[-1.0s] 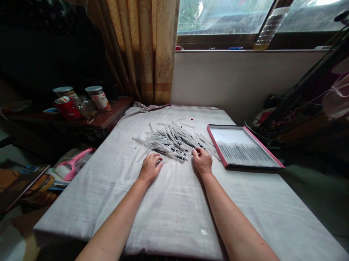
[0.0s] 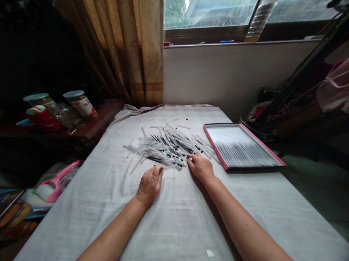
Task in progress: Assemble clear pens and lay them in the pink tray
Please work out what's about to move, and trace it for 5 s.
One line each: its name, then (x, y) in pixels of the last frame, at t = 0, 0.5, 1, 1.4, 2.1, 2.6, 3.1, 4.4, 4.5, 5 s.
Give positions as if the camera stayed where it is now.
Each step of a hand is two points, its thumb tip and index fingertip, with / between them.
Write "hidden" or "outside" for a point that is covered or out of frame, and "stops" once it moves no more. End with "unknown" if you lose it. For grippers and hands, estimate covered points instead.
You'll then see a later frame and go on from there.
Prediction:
clear pen barrel: (162, 169) (165, 152) (167, 154) (162, 151) (163, 156) (163, 152) (165, 153) (167, 154) (168, 154) (164, 152)
black ink refill: hidden hidden (183, 149) (192, 140) (180, 149) (171, 148) hidden hidden hidden hidden
small black pen end plug: hidden hidden hidden hidden hidden hidden (177, 158) (178, 149) (177, 149) hidden
left hand: (161, 173)/(164, 169) (162, 157)/(164, 152) (165, 158)/(166, 155) (160, 155)/(162, 152) (163, 157)/(165, 154) (161, 155)/(162, 153) (162, 157)/(163, 154) (164, 158)/(167, 155) (164, 158)/(167, 155) (161, 155)/(163, 153)
right hand: (188, 159)/(187, 157) (186, 158)/(187, 158) (188, 155)/(188, 157) (201, 136)/(201, 138) (191, 140)/(189, 142) (177, 147)/(174, 141) (177, 159)/(178, 160) (179, 150)/(176, 150) stops

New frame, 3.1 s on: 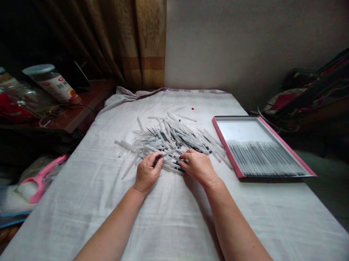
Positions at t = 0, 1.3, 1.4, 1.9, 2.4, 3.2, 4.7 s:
small black pen end plug: (180, 159) (181, 150) (181, 151) hidden hidden hidden hidden
small black pen end plug: hidden hidden hidden hidden (183, 162) (185, 149) (180, 153)
left hand: (161, 159)/(163, 156) (164, 161)/(167, 157) (164, 161)/(167, 157) (160, 158)/(162, 154) (163, 160)/(165, 156) (165, 162)/(167, 158) (166, 164)/(170, 159)
right hand: (179, 161)/(180, 161) (183, 153)/(179, 151) (182, 153)/(179, 151) (183, 154)/(179, 147) (184, 163)/(183, 164) (186, 149)/(182, 148) (182, 155)/(180, 158)

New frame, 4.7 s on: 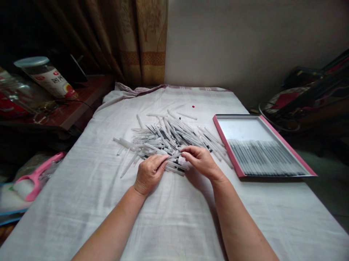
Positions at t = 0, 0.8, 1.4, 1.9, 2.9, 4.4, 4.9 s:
clear pen barrel: (171, 156) (177, 161) (177, 161) (177, 161) (177, 162) (197, 152) (201, 150)
small black pen end plug: (181, 152) (189, 160) (189, 159) (189, 159) hidden hidden hidden
left hand: (166, 163)/(170, 157) (171, 168)/(175, 163) (171, 168)/(174, 163) (171, 167)/(175, 162) (172, 167)/(173, 160) (178, 159)/(173, 153) (178, 154)/(178, 153)
right hand: (183, 154)/(180, 157) (189, 160)/(189, 169) (190, 159)/(187, 163) (189, 160)/(187, 163) (189, 159)/(188, 167) (204, 154)/(204, 152) (209, 152)/(205, 150)

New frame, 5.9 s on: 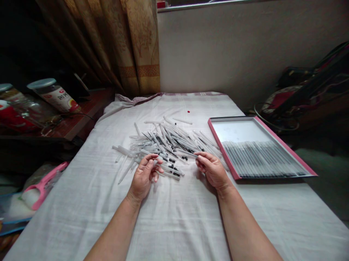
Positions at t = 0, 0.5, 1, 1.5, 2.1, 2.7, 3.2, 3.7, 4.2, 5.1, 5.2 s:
clear pen barrel: (191, 154) (189, 156) (181, 165) (179, 164) (178, 163) (176, 172) (175, 172) (175, 173) (244, 146) (245, 158) (245, 157)
clear pen cap: (156, 161) (154, 162) (159, 163) (159, 163) (160, 163) (163, 172) (164, 173) (164, 174) (231, 137) hidden hidden
left hand: (154, 161)/(156, 157) (156, 161)/(154, 160) (161, 163)/(158, 160) (161, 163)/(158, 161) (163, 164)/(159, 162) (167, 176)/(167, 173) (167, 175)/(169, 175) (168, 175)/(169, 176) (169, 176)/(170, 167) stops
right hand: (198, 157)/(194, 155) (196, 159)/(192, 156) (188, 166)/(183, 164) (187, 165)/(183, 164) (187, 164)/(183, 164) (183, 174)/(179, 173) (184, 173)/(182, 176) (183, 172)/(182, 177) (250, 151)/(247, 151) (250, 162)/(246, 161) (250, 162)/(247, 160)

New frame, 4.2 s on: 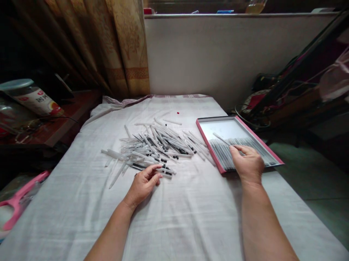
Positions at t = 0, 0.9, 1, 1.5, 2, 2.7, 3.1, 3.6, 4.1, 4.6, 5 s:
clear pen barrel: (227, 143) (229, 153) (229, 153) hidden hidden hidden hidden hidden hidden hidden hidden
clear pen barrel: hidden hidden hidden hidden hidden hidden hidden (150, 169) (149, 168) (151, 170) (157, 171)
black ink refill: hidden hidden hidden hidden hidden hidden (177, 145) (179, 157) (179, 158) (178, 159) (163, 168)
left hand: (161, 175)/(162, 167) (161, 174)/(163, 170) (160, 174)/(163, 170) (160, 174)/(163, 170) (159, 174)/(162, 170) (151, 172)/(152, 168) (152, 172)/(154, 169) (150, 171)/(152, 168) (148, 171)/(150, 167) (152, 173)/(153, 168) (157, 176)/(159, 171)
right hand: (232, 147)/(230, 147) (233, 157)/(230, 156) (233, 156)/(231, 155) (192, 153)/(191, 151) (185, 156)/(183, 154) (184, 153)/(184, 152) (184, 151)/(184, 151) (190, 155)/(189, 155) (192, 155)/(192, 158) (191, 157)/(191, 160) (165, 173)/(162, 161)

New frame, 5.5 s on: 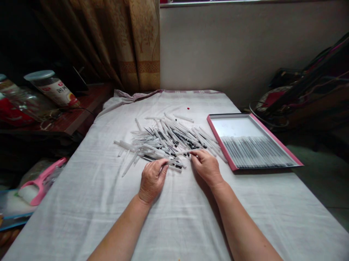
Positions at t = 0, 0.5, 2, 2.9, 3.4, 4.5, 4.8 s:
clear pen barrel: (167, 162) (169, 163) (173, 165) stops
small black pen end plug: (189, 154) (187, 156) (183, 162) (182, 165) stops
right hand: (193, 155)/(189, 153) (190, 156)/(187, 155) (184, 164)/(183, 163) (183, 166)/(183, 170) (184, 164)/(184, 171) (183, 165)/(181, 167) (184, 165)/(183, 171)

